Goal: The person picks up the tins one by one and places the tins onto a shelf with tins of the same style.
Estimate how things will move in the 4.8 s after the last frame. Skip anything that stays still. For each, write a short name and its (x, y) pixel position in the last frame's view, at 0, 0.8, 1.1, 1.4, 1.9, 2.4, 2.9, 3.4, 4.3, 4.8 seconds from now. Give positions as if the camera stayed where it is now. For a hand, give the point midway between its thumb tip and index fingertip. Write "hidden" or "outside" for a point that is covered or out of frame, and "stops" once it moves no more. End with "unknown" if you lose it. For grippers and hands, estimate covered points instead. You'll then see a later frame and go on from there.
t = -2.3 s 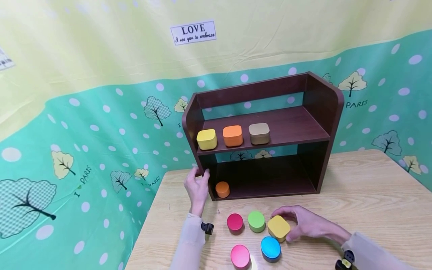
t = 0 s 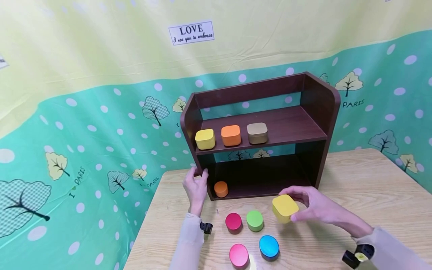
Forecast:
large yellow square tin: (285, 208) (290, 189) (292, 179) (294, 170) (294, 157) (294, 144) (293, 136) (291, 130) stops
right hand: (283, 208) (287, 188) (289, 177) (292, 168) (293, 154) (294, 141) (293, 131) (290, 124) stops

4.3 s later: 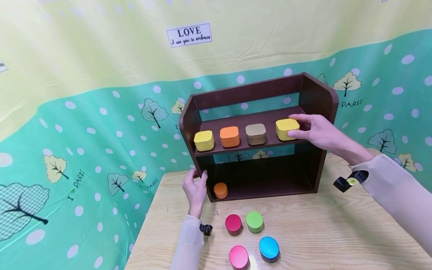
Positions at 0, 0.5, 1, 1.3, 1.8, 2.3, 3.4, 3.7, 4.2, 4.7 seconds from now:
right hand: (288, 124) (288, 124) (294, 128) (298, 131) (309, 142) (307, 163) (288, 205) (284, 215) (279, 232) (277, 243)

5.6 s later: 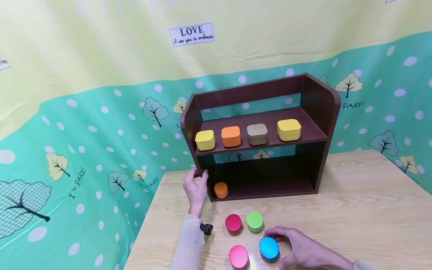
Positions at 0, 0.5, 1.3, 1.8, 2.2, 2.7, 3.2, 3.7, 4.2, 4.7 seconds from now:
blue round tin: (269, 249) (269, 249) (269, 248) (269, 248) (270, 247) (274, 238) (272, 222) (264, 213) (255, 201) (249, 196)
right hand: (270, 252) (265, 253) (264, 253) (265, 253) (266, 253) (270, 241) (267, 225) (258, 215) (250, 203) (244, 198)

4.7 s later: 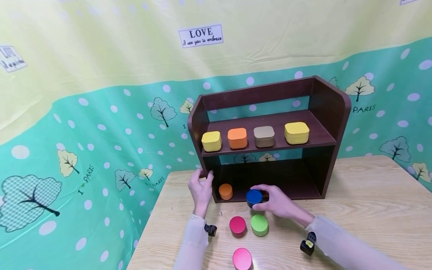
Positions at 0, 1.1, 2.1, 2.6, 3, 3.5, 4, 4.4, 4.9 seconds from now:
blue round tin: (254, 199) (246, 192) stops
right hand: (249, 200) (242, 193) (241, 193) (241, 193) (243, 192) (252, 192) (255, 195) (257, 198) (260, 203)

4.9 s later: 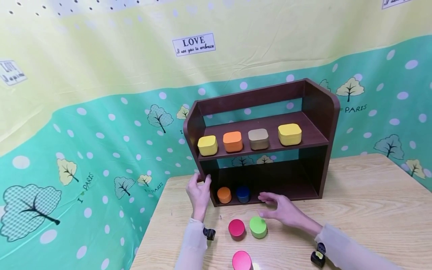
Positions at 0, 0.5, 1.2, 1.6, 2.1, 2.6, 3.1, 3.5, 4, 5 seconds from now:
green round tin: (258, 227) (258, 227) (258, 227) (258, 227) (258, 226) (258, 226) (259, 223) (259, 218) (260, 207) (259, 195)
right hand: (258, 205) (258, 213) (256, 225) (255, 229) (254, 230) (254, 230) (255, 226) (255, 220) (256, 209) (256, 197)

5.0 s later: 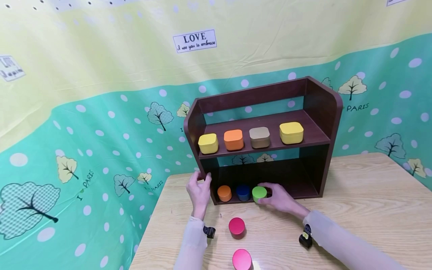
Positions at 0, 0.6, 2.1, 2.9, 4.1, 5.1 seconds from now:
right hand: (256, 195) (256, 193) (259, 189) (256, 212) (248, 252) (236, 263)

